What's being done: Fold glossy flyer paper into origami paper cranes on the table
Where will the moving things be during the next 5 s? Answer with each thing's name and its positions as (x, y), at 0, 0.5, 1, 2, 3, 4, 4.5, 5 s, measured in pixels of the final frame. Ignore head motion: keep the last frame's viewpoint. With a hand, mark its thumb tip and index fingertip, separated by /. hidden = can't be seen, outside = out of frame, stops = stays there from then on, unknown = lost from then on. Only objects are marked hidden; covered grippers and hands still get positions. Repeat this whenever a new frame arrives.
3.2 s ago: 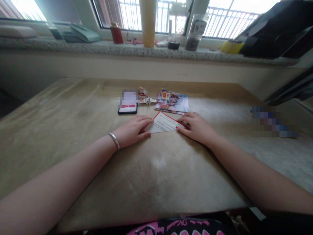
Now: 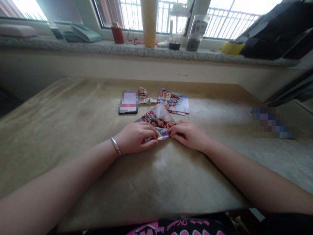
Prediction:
left hand: (157, 143)/(158, 141) (155, 132)/(153, 134) (154, 127)/(149, 128) (155, 137)/(154, 134) (155, 136)/(153, 133) (156, 136)/(156, 131) (157, 136)/(159, 131) (159, 140)/(163, 131)
right hand: (173, 136)/(172, 139) (174, 135)/(174, 136) (173, 134)/(167, 133) (172, 133)/(166, 131) (172, 132)/(167, 130) (173, 132)/(169, 130) (173, 132)/(169, 132) (174, 131)/(171, 132)

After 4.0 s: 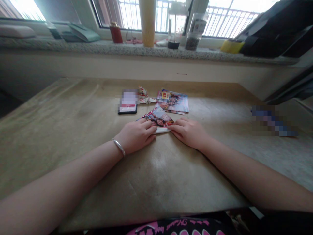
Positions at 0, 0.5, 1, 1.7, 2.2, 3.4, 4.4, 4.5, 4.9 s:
left hand: (155, 136)/(155, 131) (156, 136)/(158, 130) (158, 140)/(163, 131) (160, 147)/(164, 131) (160, 147)/(164, 132) (160, 146)/(164, 131) (160, 147)/(165, 133) (160, 147)/(167, 133) (157, 143)/(166, 133)
right hand: (172, 131)/(168, 129) (172, 131)/(169, 131) (173, 131)/(170, 131) (174, 133)/(167, 134) (176, 132)/(172, 134) (187, 130)/(184, 133) (175, 134)/(168, 135) stops

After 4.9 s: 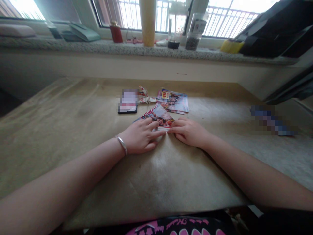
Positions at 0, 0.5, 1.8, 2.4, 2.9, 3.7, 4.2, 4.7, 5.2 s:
folded glossy flyer sheet: (159, 119) (159, 119) (159, 121) (158, 121) (158, 120) (159, 121) (159, 122) (161, 122) (167, 130)
left hand: (158, 143)/(166, 133) (148, 140)/(160, 135) (142, 135)/(150, 141) (138, 135)/(143, 142) (149, 138)/(158, 135) (147, 136)/(148, 142) (143, 133)/(141, 142) (151, 137)/(157, 130) (151, 132)/(159, 137)
right hand: (175, 133)/(168, 134) (176, 133)/(169, 133) (176, 132)/(169, 134) (176, 132)/(169, 133) (174, 134)/(167, 134) (183, 130)/(176, 133) (186, 128)/(182, 133) (187, 123)/(182, 125) (181, 123)/(175, 119)

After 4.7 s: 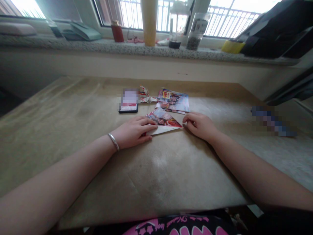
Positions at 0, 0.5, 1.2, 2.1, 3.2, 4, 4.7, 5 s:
folded glossy flyer sheet: (162, 121) (168, 130) (164, 130) (163, 124) (174, 123) (175, 123) (172, 122) (171, 122)
left hand: (152, 137)/(158, 130) (152, 131)/(160, 136) (153, 134)/(155, 124) (155, 138)/(160, 125) (154, 133)/(162, 130) (155, 135)/(164, 132) (157, 139)/(166, 131) (156, 140)/(167, 132)
right hand: (188, 123)/(183, 124) (182, 123)/(176, 119) (177, 142)/(169, 132) (175, 136)/(171, 137) (181, 123)/(185, 125) (182, 122)/(184, 123) (174, 129)/(173, 127) (171, 128)/(175, 128)

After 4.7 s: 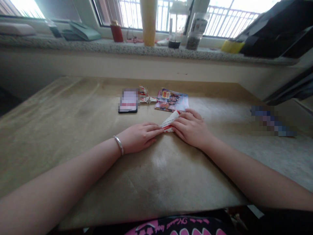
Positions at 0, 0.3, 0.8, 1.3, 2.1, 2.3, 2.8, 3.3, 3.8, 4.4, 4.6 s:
left hand: (157, 139)/(165, 131) (156, 140)/(167, 132) (155, 140)/(165, 132) (155, 139)/(159, 135) (156, 138)/(161, 134) (156, 137)/(160, 134) (154, 137)/(161, 133) (154, 136)/(161, 134) (148, 136)/(157, 135) (144, 135)/(154, 136) (143, 133)/(151, 136)
right hand: (173, 129)/(172, 127) (170, 128)/(174, 129) (166, 126)/(169, 127) (167, 127)/(169, 127) (164, 127)/(168, 126) (165, 127)/(168, 128) (165, 128)/(168, 128) (164, 128)/(168, 128) (165, 128)/(168, 128) (165, 128)/(168, 129) (163, 128)/(166, 130)

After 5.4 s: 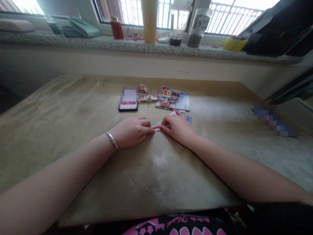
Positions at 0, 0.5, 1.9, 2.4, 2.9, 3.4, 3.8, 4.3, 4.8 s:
right hand: (161, 127)/(164, 127) (162, 129)/(155, 131) (172, 133)/(165, 133) (171, 129)/(164, 130) (173, 128)/(167, 130) (177, 128)/(171, 130) (182, 127)/(174, 131) (186, 125)/(178, 130) (192, 125)/(182, 129)

